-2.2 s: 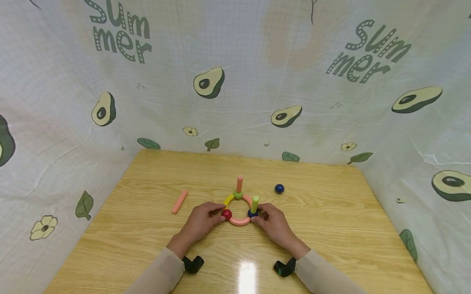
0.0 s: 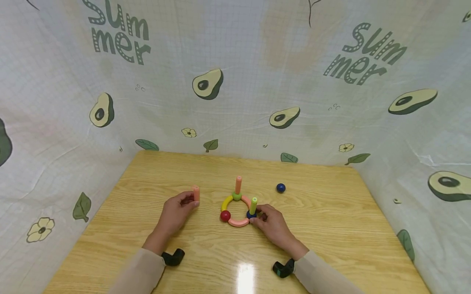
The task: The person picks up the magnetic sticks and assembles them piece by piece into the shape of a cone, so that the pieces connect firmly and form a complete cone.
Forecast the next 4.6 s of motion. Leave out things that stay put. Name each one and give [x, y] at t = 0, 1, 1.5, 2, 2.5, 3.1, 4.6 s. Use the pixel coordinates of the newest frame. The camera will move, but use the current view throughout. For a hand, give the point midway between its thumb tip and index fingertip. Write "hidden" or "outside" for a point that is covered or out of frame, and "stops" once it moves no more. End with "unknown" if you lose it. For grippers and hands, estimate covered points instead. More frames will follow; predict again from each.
pink straight magnetic stick: [197, 196] [226, 206] stops
left hand: [197, 199] [229, 213] stops

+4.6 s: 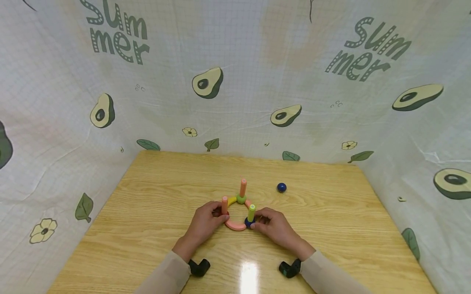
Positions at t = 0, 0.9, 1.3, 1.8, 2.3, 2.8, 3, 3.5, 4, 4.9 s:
dark blue magnetic ball: [282, 187] [281, 188] [281, 187] [282, 185] [281, 184] [273, 176] [267, 172] [246, 175] [245, 177] [242, 180]
left hand: [229, 215] [228, 212] [228, 212] [228, 211] [228, 211] [228, 212] [228, 211] [228, 212] [228, 212] [230, 204]
right hand: [252, 225] [286, 187] [284, 187] [283, 185] [282, 184] [274, 176] [267, 172] [245, 175] [244, 178] [243, 182]

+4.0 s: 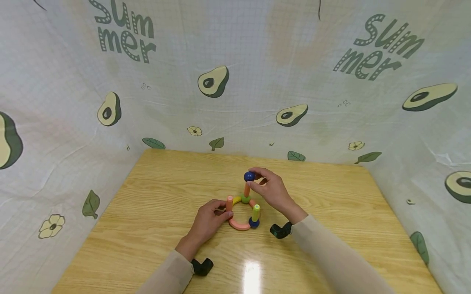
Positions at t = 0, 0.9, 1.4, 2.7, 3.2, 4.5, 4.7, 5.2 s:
dark blue magnetic ball: [249, 176] [247, 180] [243, 186] [240, 189] [241, 189] [243, 190] [244, 192] [245, 193]
left hand: [233, 211] [235, 203] [238, 200] [237, 200] [239, 191] [245, 191] [247, 192] [248, 194]
right hand: [249, 178] [248, 181] [244, 188] [244, 191] [258, 194] [250, 209] stops

